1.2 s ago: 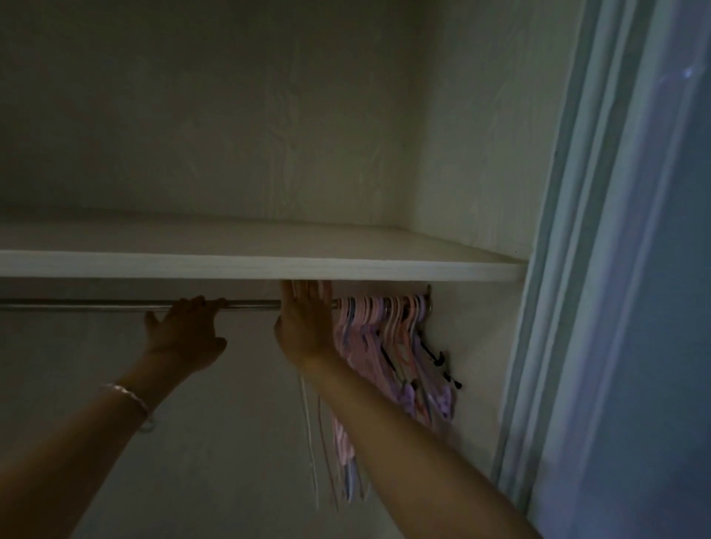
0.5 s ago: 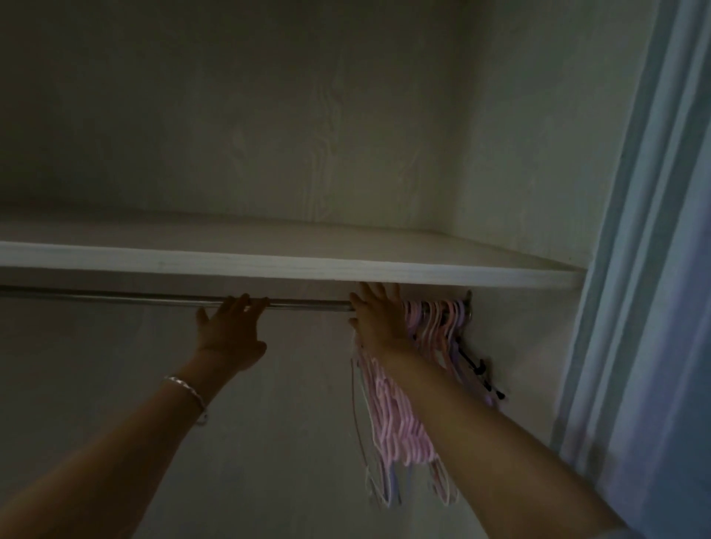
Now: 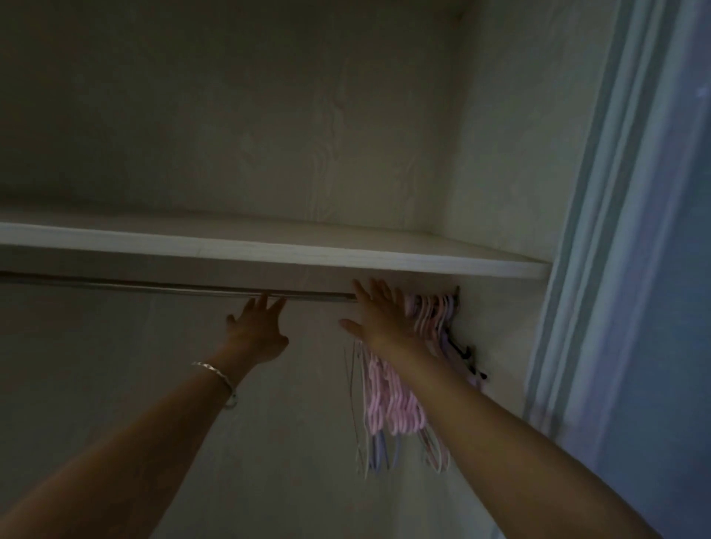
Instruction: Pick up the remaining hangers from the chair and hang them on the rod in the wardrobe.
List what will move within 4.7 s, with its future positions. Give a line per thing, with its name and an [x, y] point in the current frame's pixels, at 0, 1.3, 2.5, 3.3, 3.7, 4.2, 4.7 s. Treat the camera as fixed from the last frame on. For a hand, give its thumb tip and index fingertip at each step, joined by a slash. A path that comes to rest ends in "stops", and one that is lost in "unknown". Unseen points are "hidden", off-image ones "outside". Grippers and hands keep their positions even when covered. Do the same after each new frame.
thin pink wire hanger: hidden hidden outside outside outside outside [281, 371]
left hand: [286, 339]/[282, 293] outside outside outside outside/[125, 512] outside [248, 310]/[257, 262]

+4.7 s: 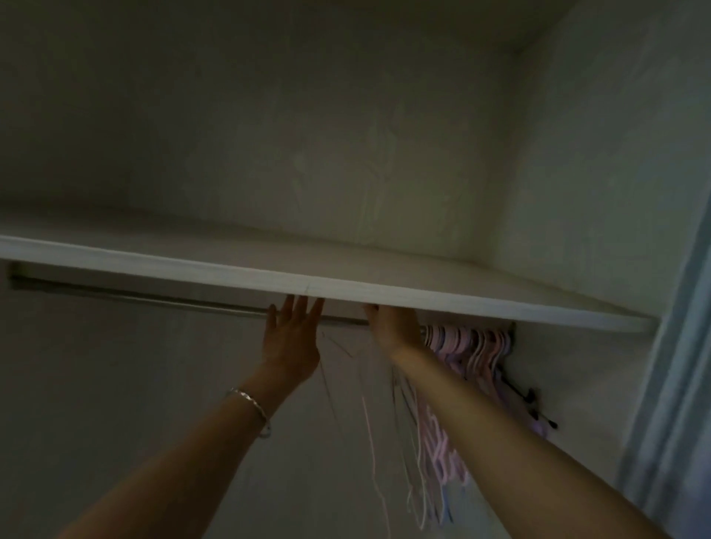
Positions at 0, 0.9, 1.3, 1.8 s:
thin pink wire hanger: [364, 417] [358, 416] [374, 420] [399, 409]
left hand: [307, 339]/[319, 289] [299, 341]/[319, 305] stops
right hand: [369, 301]/[367, 308] [339, 347]/[347, 302] [360, 352]/[359, 302] [417, 347]/[412, 307]

